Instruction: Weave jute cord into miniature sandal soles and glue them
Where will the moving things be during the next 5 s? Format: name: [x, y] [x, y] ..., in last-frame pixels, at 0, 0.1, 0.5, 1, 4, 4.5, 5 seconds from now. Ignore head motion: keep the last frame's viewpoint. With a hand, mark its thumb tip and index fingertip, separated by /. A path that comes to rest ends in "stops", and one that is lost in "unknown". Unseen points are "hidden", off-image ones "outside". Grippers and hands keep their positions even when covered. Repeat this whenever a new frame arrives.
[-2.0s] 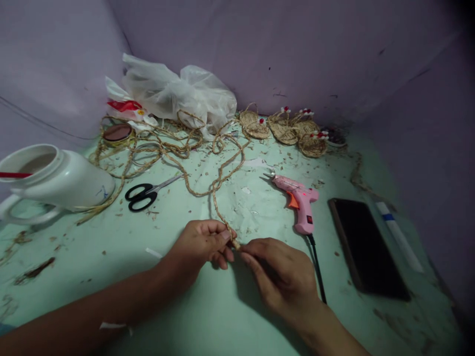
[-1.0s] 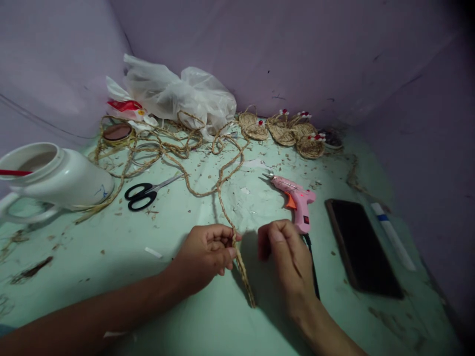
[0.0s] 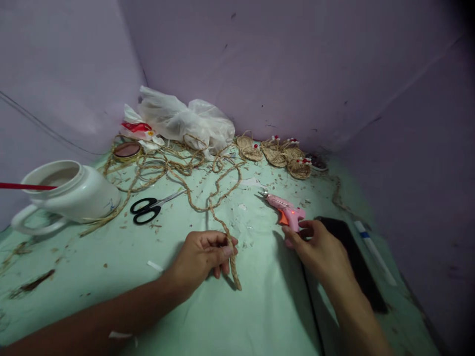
braided jute cord: [229, 239] [230, 239] [231, 239] [227, 235] [219, 227] stops
pink hot glue gun: [288, 211] [287, 211] [277, 224] [283, 223] hidden [278, 238] [280, 239]
left hand: [241, 249]/[237, 251] [240, 248]/[238, 252] [241, 250]/[238, 253] [238, 243]/[232, 250] [229, 234]/[223, 240] [231, 235]/[225, 243] [230, 232]/[221, 240]
right hand: [287, 225]/[296, 226] [285, 229]/[293, 226] [283, 237]/[284, 229] [278, 237]/[271, 227] unknown

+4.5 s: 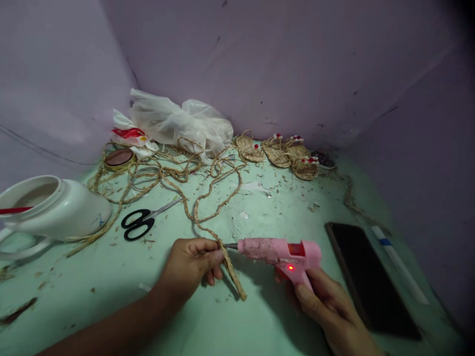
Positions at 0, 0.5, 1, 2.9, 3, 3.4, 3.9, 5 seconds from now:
braided jute cord: [222, 246] [220, 245] [218, 243] [206, 227] [206, 227] [208, 229] [222, 268] [202, 237]
pink hot glue gun: [286, 257] [287, 259] [288, 262] hidden [295, 270] [306, 240] [283, 203] [281, 205]
left hand: [231, 253]/[225, 261] [230, 250]/[220, 258] [224, 243]/[216, 248] [211, 226]/[204, 233] [211, 226]/[204, 233] [216, 234]/[210, 241] [232, 284]/[220, 292] [214, 249]/[209, 259]
right hand: [294, 286]/[280, 272] [297, 284]/[285, 283] [299, 287]/[285, 280] unknown

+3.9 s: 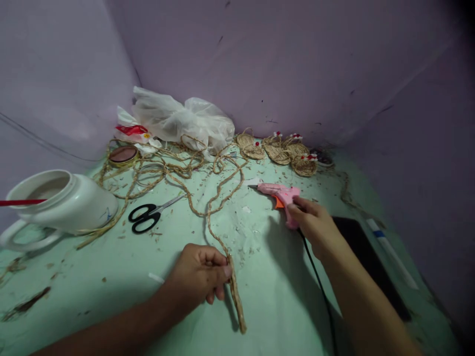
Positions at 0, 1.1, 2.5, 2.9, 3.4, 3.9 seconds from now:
braided jute cord: [228, 257] [209, 228] [218, 240] [221, 241] [231, 254] [229, 259]
left hand: [238, 271]/[227, 279] [220, 239]/[215, 249] [215, 229]/[207, 234] [216, 230]/[209, 235] [209, 247]/[203, 257] [207, 258]/[212, 257]
right hand: [282, 203]/[282, 200] [252, 223]/[233, 214] [245, 267]/[236, 261] [249, 259]/[239, 258] [260, 260]/[249, 261] [259, 264]/[247, 260]

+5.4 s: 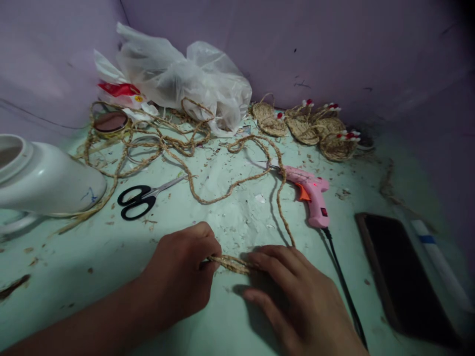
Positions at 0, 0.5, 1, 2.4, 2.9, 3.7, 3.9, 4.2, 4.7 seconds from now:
braided jute cord: [233, 263] [226, 263] [227, 264] [253, 273] [247, 271] [245, 272] [244, 272] [240, 270] [233, 268]
left hand: [209, 260]/[213, 269] [209, 261]/[211, 269] [216, 266]/[222, 267] [231, 266]/[231, 278] [232, 266]/[232, 277] [234, 267]/[232, 279] [234, 265]/[232, 278] [230, 267]/[234, 271] [221, 260]/[224, 274]
right hand: [253, 287]/[246, 261] [246, 272]/[236, 266] [245, 272]/[232, 266] [290, 275]/[267, 268] [299, 297]/[259, 273] [265, 285]/[255, 283] [265, 285]/[256, 283] [253, 279]/[244, 269] [246, 271]/[240, 271]

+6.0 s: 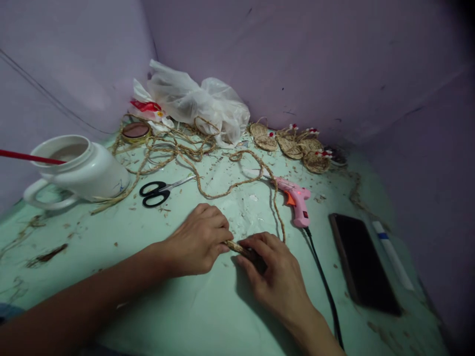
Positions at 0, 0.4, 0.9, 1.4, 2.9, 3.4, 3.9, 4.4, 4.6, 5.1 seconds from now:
braided jute cord: [235, 246] [233, 252] [234, 246] [235, 245] [232, 247] [235, 248] [231, 247] [224, 246] [223, 247] [228, 248]
left hand: [228, 244]/[230, 244] [227, 251]/[227, 253] [225, 242]/[228, 244] [229, 240]/[232, 249] [223, 246]/[227, 249] [225, 249]/[228, 255] [226, 249]/[226, 254] [219, 246]/[222, 251] [221, 248]/[225, 251] [216, 242]/[223, 249]
right hand: [242, 256]/[239, 247] [243, 256]/[238, 253] [246, 252]/[240, 247] [248, 252]/[240, 247] [245, 250]/[240, 249] [244, 245]/[238, 245] [252, 263]/[233, 250] [241, 259]/[229, 249] [238, 254]/[227, 248] [240, 252]/[228, 250]

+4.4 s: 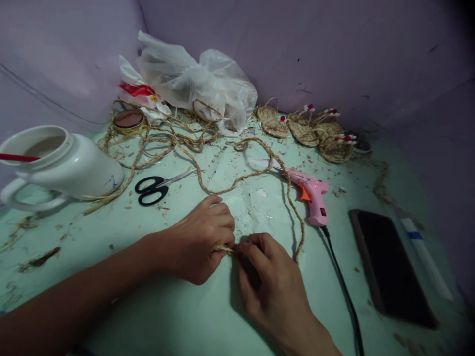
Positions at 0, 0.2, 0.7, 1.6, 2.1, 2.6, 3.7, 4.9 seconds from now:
braided jute cord: [229, 249] [228, 250] [233, 250] [247, 251] [251, 240] [251, 238] [229, 210] [210, 192]
left hand: [223, 249]/[227, 254] [225, 251]/[229, 254] [220, 244]/[227, 252] [230, 254]/[229, 256] [236, 243]/[238, 245] [238, 240]/[241, 243] [227, 212]/[225, 214] [208, 189]/[208, 187]
right hand: [247, 264]/[234, 252] [244, 258]/[232, 251] [246, 255]/[233, 253] [270, 258]/[263, 245] [268, 249]/[264, 234] [279, 238]/[271, 237] [387, 231]/[357, 238] [381, 202]/[369, 190]

